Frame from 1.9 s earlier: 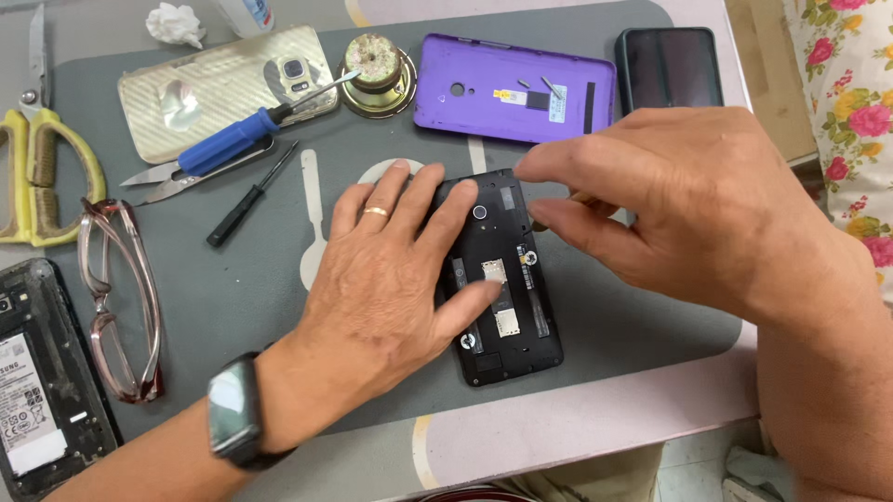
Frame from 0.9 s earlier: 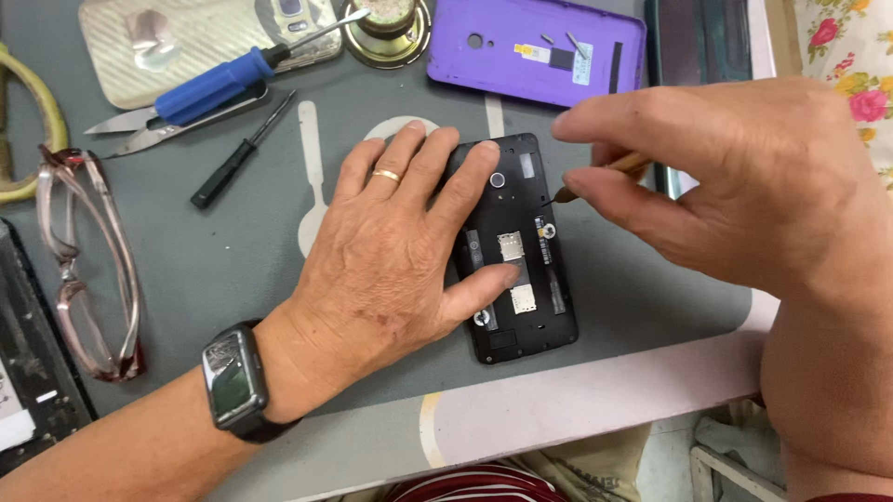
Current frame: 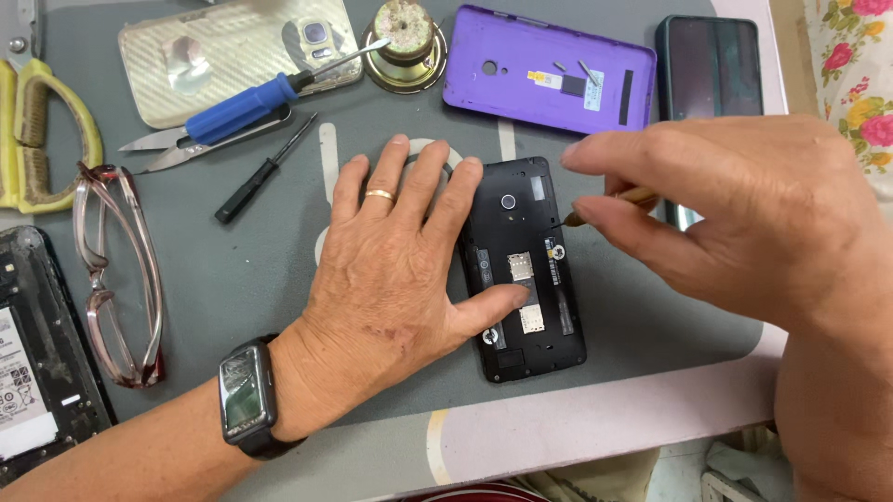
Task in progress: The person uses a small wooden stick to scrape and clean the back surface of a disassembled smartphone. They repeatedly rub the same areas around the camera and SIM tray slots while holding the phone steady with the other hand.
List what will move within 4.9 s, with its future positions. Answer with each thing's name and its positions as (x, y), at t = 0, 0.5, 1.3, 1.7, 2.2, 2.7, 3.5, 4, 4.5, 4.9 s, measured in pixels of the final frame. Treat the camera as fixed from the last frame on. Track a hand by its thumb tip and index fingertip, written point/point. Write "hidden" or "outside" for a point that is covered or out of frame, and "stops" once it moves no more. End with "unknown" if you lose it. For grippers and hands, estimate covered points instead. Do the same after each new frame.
thin brown stick-like tool: (621, 201) (629, 186) (621, 142) (623, 140) (605, 107) (607, 103) (613, 116) stops
left hand: (524, 297)/(470, 168) (521, 298)/(475, 170) (522, 297)/(475, 180) (524, 298)/(477, 179) stops
right hand: (589, 190)/(580, 162) (585, 167)/(595, 145) (595, 107)/(590, 80) (591, 111)/(590, 80) (607, 110)/(538, 64) (583, 92)/(551, 41) (610, 104)/(558, 76) (610, 109)/(550, 85) (616, 124)/(559, 80) (596, 102)/(564, 62)

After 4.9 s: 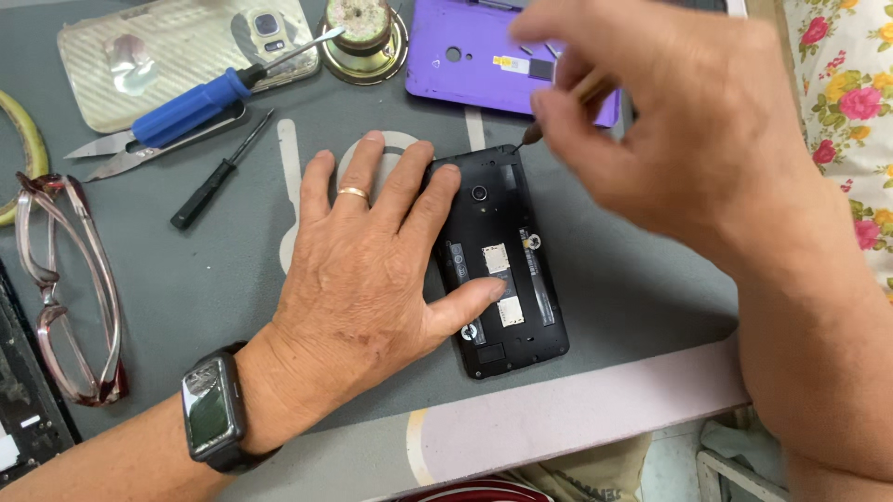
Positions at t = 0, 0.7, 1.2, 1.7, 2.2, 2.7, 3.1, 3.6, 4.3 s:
small black screwdriver: (222, 170) (222, 170) (222, 170) (222, 170) (222, 170) (222, 170) (222, 170) (251, 139) (330, 111)
left hand: (499, 287)/(446, 175) (499, 287)/(449, 175) (498, 286)/(447, 178) (495, 285)/(447, 177) (499, 285)/(445, 178) (494, 286)/(445, 173) (498, 288)/(448, 175) (198, 210)/(214, 194) (339, 129)/(323, 106)
right hand: (556, 82)/(518, 41) (562, 89)/(520, 31) (549, 70)/(537, 25) (546, 109)/(519, 13) (565, 83)/(520, 20) (558, 64)/(537, 15) (555, 79)/(538, 37) (563, 93)/(524, 36) (572, 90)/(552, 36)

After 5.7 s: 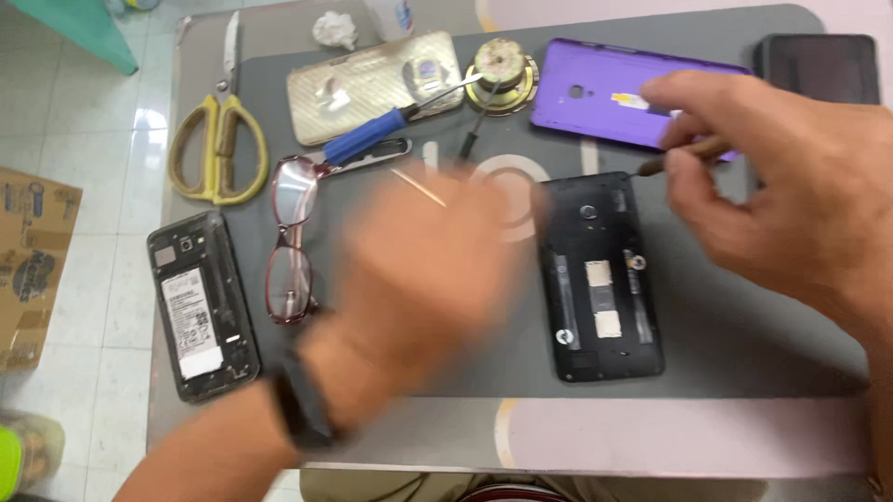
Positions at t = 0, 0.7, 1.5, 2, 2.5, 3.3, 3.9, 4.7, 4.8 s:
thin brown stick-like tool: (691, 152) (695, 130) (699, 134) (694, 136) (695, 138) (723, 139) (686, 141) (698, 136) (692, 140)
left hand: (499, 204)/(520, 210) (617, 326)/(584, 242) (636, 376)/(624, 305) (633, 377)/(647, 318) (639, 376)/(630, 313) (614, 353)/(616, 312) (636, 372)/(625, 312) stops
right hand: (696, 143)/(650, 86) (700, 138)/(644, 71) (687, 127)/(652, 65) (682, 129)/(648, 68) (701, 139)/(649, 74) (695, 124)/(702, 69) (707, 146)/(642, 85) (678, 124)/(660, 71) (700, 138)/(648, 80)

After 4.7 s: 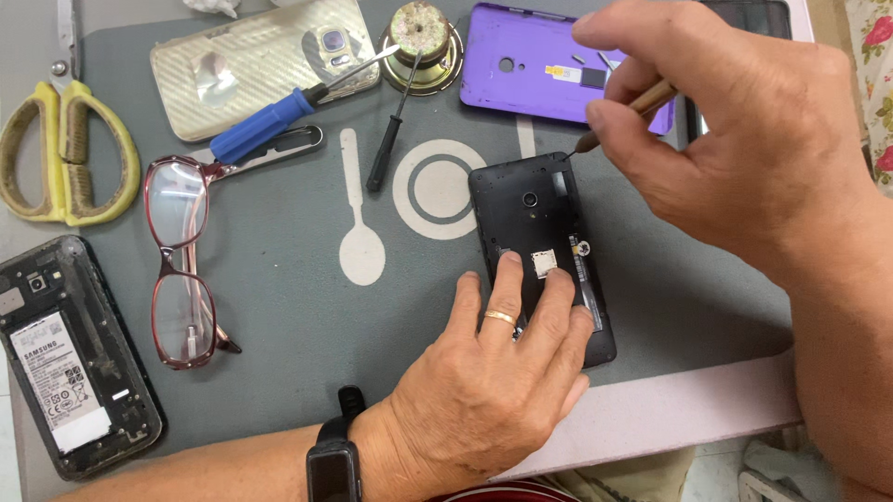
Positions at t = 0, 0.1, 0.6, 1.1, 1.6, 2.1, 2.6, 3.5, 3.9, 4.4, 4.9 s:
left hand: (589, 369)/(580, 309) (592, 365)/(577, 306) (592, 368)/(579, 306) (591, 368)/(580, 309) (592, 368)/(582, 307) (592, 365)/(582, 307) (593, 368)/(581, 307) (589, 368)/(581, 308) (591, 366)/(580, 306) (572, 355)/(566, 309) (584, 365)/(570, 301)
right hand: (611, 97)/(589, 37) (634, 112)/(577, 49) (646, 128)/(564, 70) (603, 103)/(592, 46) (616, 95)/(593, 55) (640, 119)/(587, 58) (619, 99)/(582, 55) (635, 114)/(579, 60) (647, 129)/(567, 69) (622, 106)/(604, 24) (610, 108)/(621, 25)

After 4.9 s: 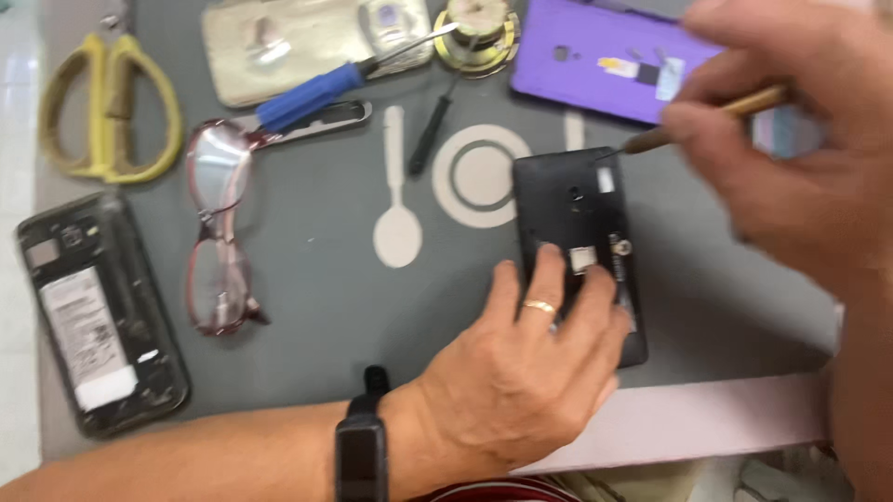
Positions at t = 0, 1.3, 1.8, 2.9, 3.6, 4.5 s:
thin brown stick-like tool: (712, 117) (667, 101) (663, 114) (668, 112) (675, 120) (668, 112)
left hand: (626, 361)/(615, 296) (620, 368)/(610, 308) (618, 371)/(611, 303) (615, 377)/(613, 297) stops
right hand: (674, 102)/(700, 15) (656, 86)/(619, 13) (657, 99)/(621, 50) (696, 115)/(654, 44) (706, 93)/(673, 8) (674, 102)/(645, 44)

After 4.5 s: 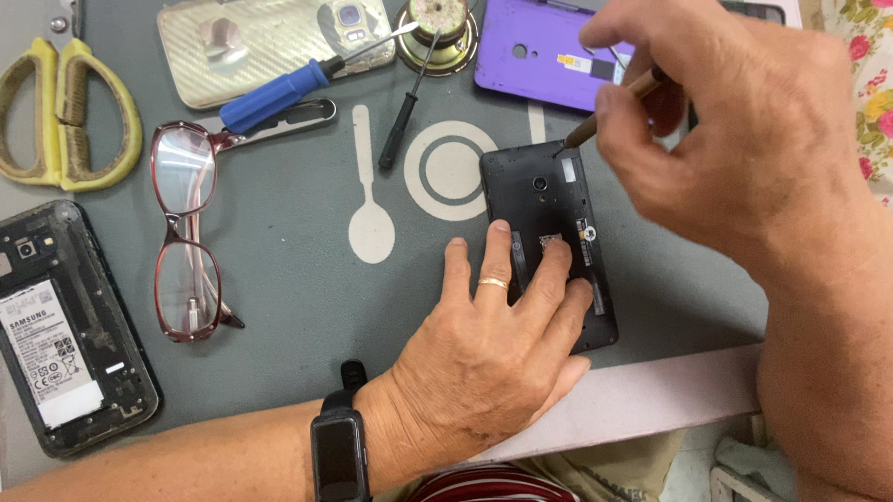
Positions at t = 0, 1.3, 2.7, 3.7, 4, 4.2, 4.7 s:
right hand: (622, 94)/(592, 39) (627, 88)/(578, 47) (597, 73)/(581, 47) (635, 106)/(575, 57) (592, 74)/(589, 53) (581, 88)/(592, 59) (621, 92)/(576, 35)

